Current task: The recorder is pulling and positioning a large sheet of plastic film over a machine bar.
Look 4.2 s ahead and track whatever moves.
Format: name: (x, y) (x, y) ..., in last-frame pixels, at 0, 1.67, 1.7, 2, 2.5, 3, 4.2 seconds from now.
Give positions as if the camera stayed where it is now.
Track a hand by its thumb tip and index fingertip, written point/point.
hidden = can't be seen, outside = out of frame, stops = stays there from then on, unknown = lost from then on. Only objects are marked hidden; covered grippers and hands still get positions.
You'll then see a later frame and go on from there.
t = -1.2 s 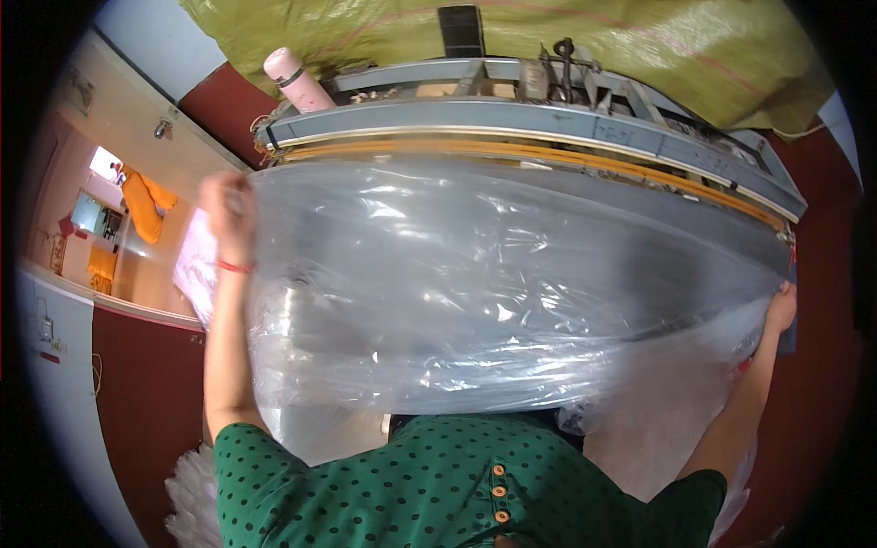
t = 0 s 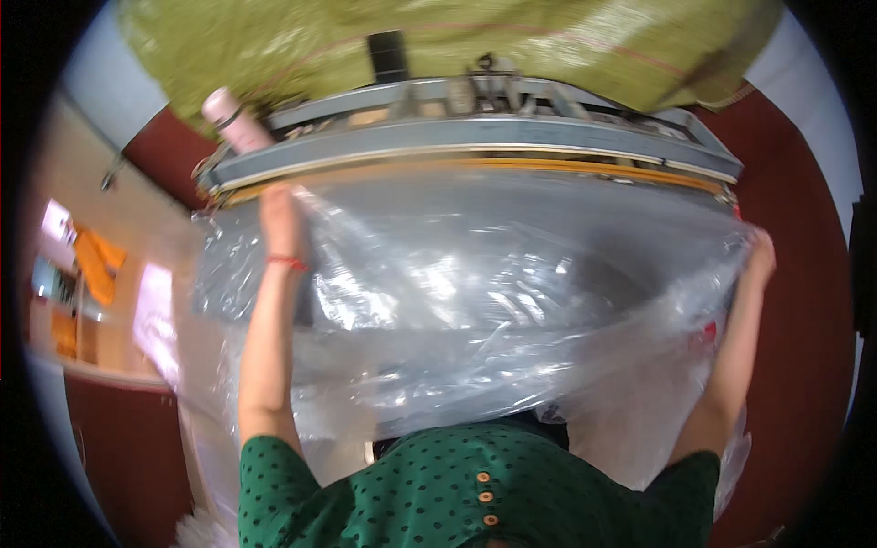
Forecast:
large clear plastic film sheet: (493, 301) (428, 316) (431, 318) (442, 315) (456, 335) (478, 306) (504, 301)
left hand: (297, 185)/(304, 187) (309, 314)/(285, 277) (321, 322)/(297, 281) (326, 266)/(305, 227) (341, 252)/(329, 227) (293, 200)/(297, 201) (216, 276)/(215, 274)
right hand: (760, 238)/(755, 233) (680, 241)/(684, 248) (695, 252)/(698, 259) (713, 268)/(717, 277) (738, 306)/(736, 313) (740, 242)/(737, 240) (746, 295)/(751, 307)

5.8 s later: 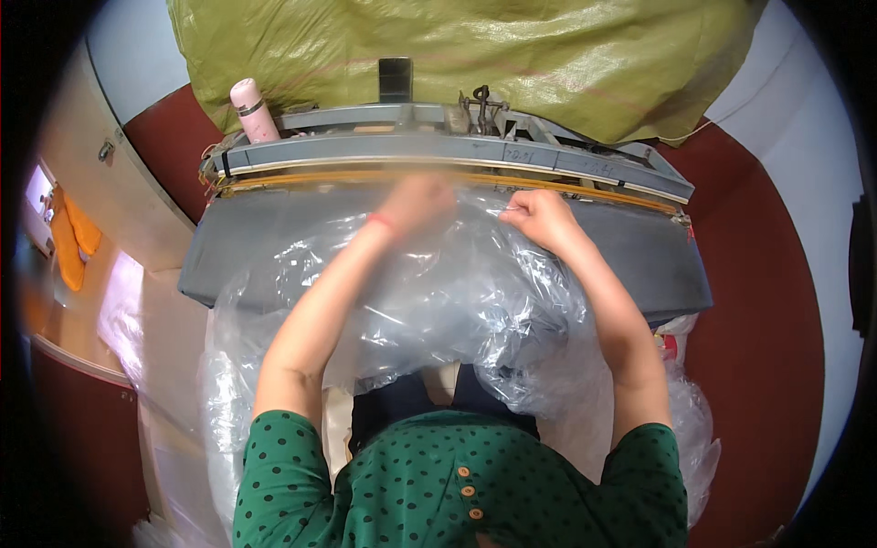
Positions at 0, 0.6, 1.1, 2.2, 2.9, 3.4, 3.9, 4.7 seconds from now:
large clear plastic film sheet: (452, 295) (421, 306) (452, 375) (499, 296) (520, 332) (460, 325) (434, 319) (424, 313)
left hand: (451, 206)/(447, 193) (407, 212)/(402, 213) (249, 411)/(251, 411) (203, 196)/(200, 191) (615, 412)/(617, 402) (330, 380)/(360, 382) (178, 291)/(185, 282) (246, 257)/(242, 229)
right hand: (507, 222)/(518, 215) (443, 200)/(437, 197) (740, 331)/(738, 331) (689, 259)/(693, 267) (691, 262)/(691, 270) stops

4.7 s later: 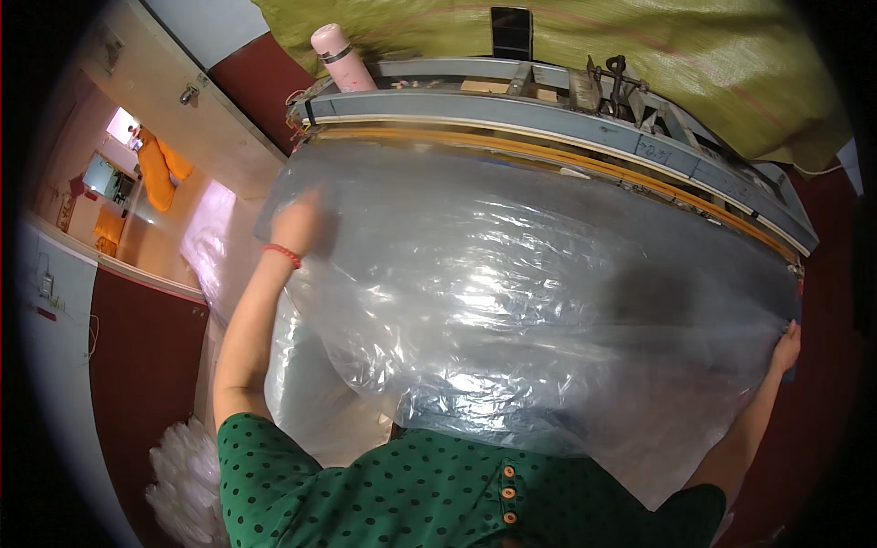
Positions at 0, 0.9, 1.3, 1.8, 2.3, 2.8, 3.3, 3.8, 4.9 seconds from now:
large clear plastic film sheet: (507, 308) (521, 318) (578, 292) (584, 272) (567, 283) (480, 305) (510, 333) (546, 323) (631, 342)
left hand: (322, 216)/(321, 185) (383, 183)/(377, 176) (326, 142)/(329, 151) (326, 135)/(325, 139) (331, 143)/(333, 145) (328, 213)/(329, 205) (297, 309)/(296, 307) (270, 163)/(265, 152) (773, 340)/(766, 333)
right hand: (794, 320)/(792, 325) (815, 374)/(815, 369) (804, 279)/(802, 280) (790, 253)/(789, 258) (792, 261)/(790, 264) (591, 189)/(600, 149) (726, 253)/(727, 256) (801, 351)/(800, 355) (794, 342)/(792, 343)

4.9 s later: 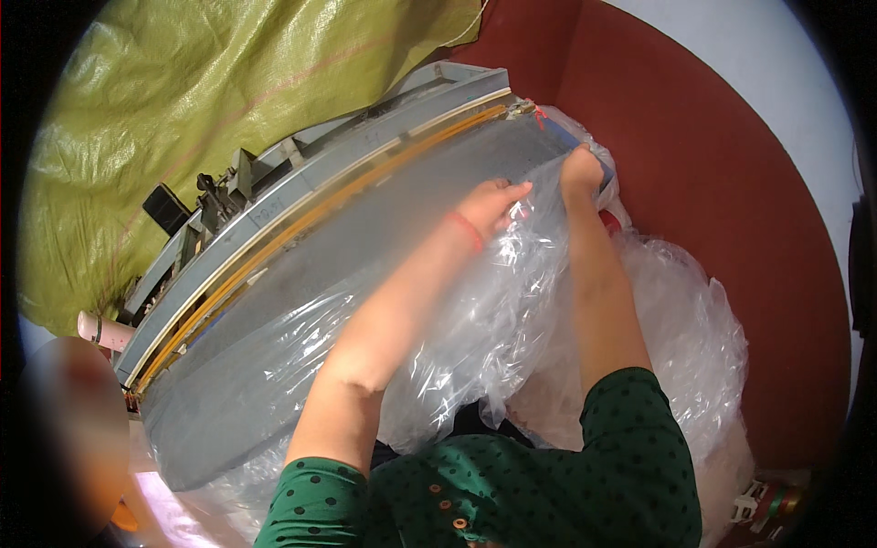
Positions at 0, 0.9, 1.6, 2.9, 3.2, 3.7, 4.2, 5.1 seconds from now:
large clear plastic film sheet: (432, 322) (344, 397) (333, 394) (344, 344) (337, 334) (305, 361) (274, 414) (345, 373)
left hand: (530, 191)/(528, 190) (189, 464)/(192, 455) (211, 443)/(187, 425) (154, 377)/(160, 382) (151, 367)/(157, 374) (152, 382)/(151, 379) (159, 467)/(154, 463) (164, 409)/(157, 403)
right hand: (583, 154)/(585, 155) (584, 149)/(592, 151) (576, 145)/(586, 147) (512, 118)/(516, 122) (493, 115)/(500, 119) (458, 95)/(466, 90) (214, 360)/(219, 352) (603, 153)/(609, 156)

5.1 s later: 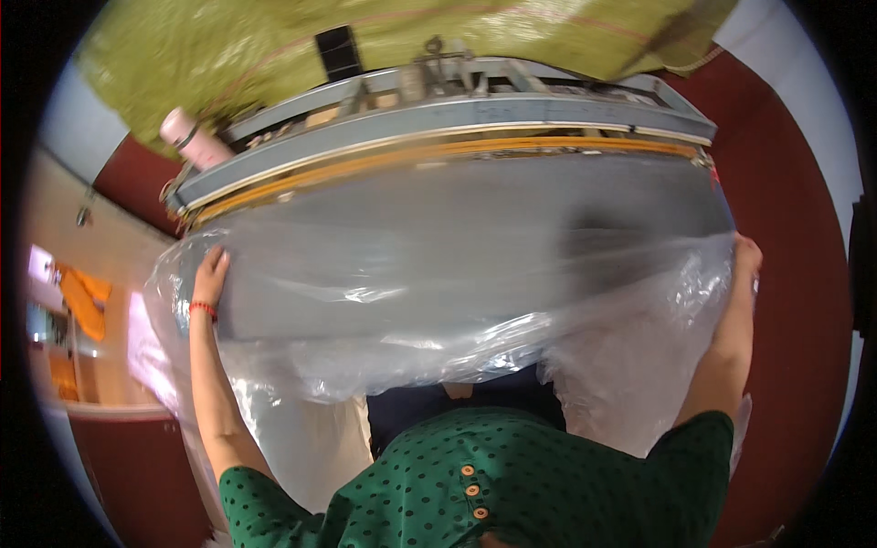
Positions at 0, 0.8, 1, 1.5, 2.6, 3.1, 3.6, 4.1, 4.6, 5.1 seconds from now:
large clear plastic film sheet: (466, 308) (515, 294) (534, 298) (511, 308) (507, 304) (507, 298) (519, 287) (479, 271) (472, 267) (477, 291)
left hand: (214, 254)/(207, 244) (630, 364)/(637, 319) (641, 375)/(643, 339) (480, 266)/(488, 245) (526, 322)/(536, 263) (522, 244)/(514, 216) (479, 189)/(478, 191) (296, 176)/(300, 183) (275, 196)/(273, 195) (388, 194)/(385, 202)
right hand: (739, 235)/(740, 240) (731, 229)/(732, 232) (732, 232)/(731, 235) (735, 232)/(735, 235) (729, 228)/(734, 231) (731, 228)/(735, 233) (768, 221)/(766, 223) (616, 142)/(617, 146) (628, 148)/(632, 147) (708, 191)/(717, 191)

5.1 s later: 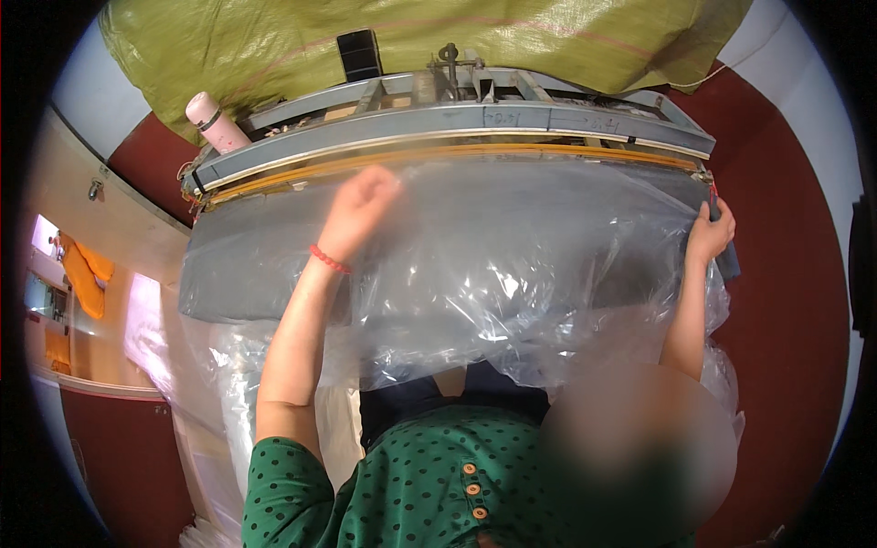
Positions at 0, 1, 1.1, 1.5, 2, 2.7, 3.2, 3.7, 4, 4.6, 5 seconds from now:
large clear plastic film sheet: (473, 281) (412, 287) (410, 293) (404, 297) (517, 301) (489, 294) (474, 335) (421, 327) (389, 311) (420, 304) (440, 305)
left hand: (394, 185)/(391, 194) (282, 303)/(279, 291) (275, 314)/(271, 302) (239, 268)/(225, 247) (523, 254)/(529, 255) (437, 375)/(472, 401) (226, 351)/(234, 317) (249, 354)/(259, 335) (104, 289)/(108, 289) (261, 273)/(252, 255) (292, 226)/(288, 218)
right hand: (702, 199)/(710, 198) (657, 176)/(654, 174) (681, 191)/(679, 190) (718, 226)/(722, 230) (714, 228)/(715, 234) (715, 224)/(716, 229) (715, 223)/(717, 227) (713, 219)/(716, 226) (713, 218)/(716, 226) (718, 223)/(721, 230) (742, 232)/(735, 234)

